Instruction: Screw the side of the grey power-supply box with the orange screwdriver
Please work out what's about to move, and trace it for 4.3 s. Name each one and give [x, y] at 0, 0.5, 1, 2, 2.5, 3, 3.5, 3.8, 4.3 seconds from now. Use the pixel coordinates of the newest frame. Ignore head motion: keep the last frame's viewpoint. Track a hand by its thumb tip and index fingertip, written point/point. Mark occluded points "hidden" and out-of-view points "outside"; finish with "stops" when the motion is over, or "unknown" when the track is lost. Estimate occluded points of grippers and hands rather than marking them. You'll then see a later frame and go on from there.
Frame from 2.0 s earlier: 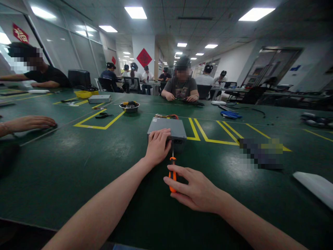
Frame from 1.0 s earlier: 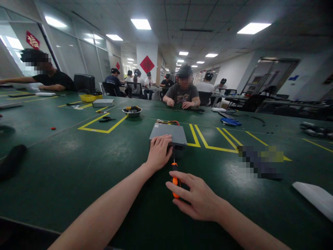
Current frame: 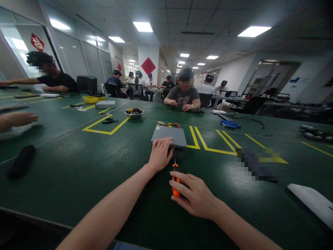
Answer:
orange and black screwdriver: [176, 178] [177, 177] [176, 177] [173, 178] [176, 179] [189, 178] stops
right hand: [175, 196]/[171, 184] [176, 196]/[172, 182] [174, 198]/[173, 185] [170, 198]/[168, 181] [172, 198]/[169, 182] [185, 190]/[183, 182] [185, 190]/[183, 181] [184, 194]/[181, 180] [182, 193]/[180, 181]

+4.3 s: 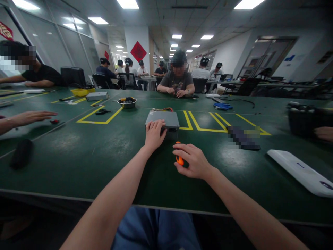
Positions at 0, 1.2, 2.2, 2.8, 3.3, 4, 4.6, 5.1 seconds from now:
orange and black screwdriver: [179, 151] [185, 149] [185, 148] [186, 145] [184, 147] stops
right hand: [175, 164]/[173, 155] [178, 161]/[184, 151] [183, 153]/[181, 151] [181, 153]/[182, 149] [181, 153]/[182, 147] [181, 152]/[185, 151] [181, 152]/[185, 150] [184, 149]/[186, 149]

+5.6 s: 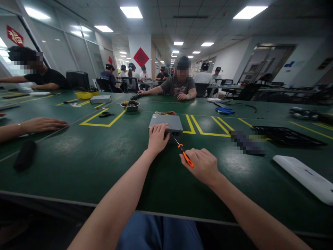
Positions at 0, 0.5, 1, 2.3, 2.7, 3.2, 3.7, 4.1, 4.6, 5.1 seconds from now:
orange and black screwdriver: [184, 153] [181, 153] [178, 151] [173, 159] [174, 156] [170, 158] [175, 158] [172, 156] stops
left hand: [168, 133]/[170, 129] [168, 134]/[170, 130] [178, 141]/[182, 147] [173, 150]/[179, 150] [177, 146]/[178, 153] [177, 147]/[175, 153] [177, 148]/[176, 153] [174, 148]/[178, 152] [173, 147]/[179, 151] [175, 147]/[176, 149]
right hand: [183, 155]/[187, 156] [181, 155]/[181, 155] [178, 155]/[175, 155] [178, 119]/[180, 115] [178, 120]/[179, 115] [178, 119]/[179, 114] [178, 120]/[180, 115] [178, 120]/[179, 115] [178, 119]/[179, 114] [178, 136]/[174, 124]

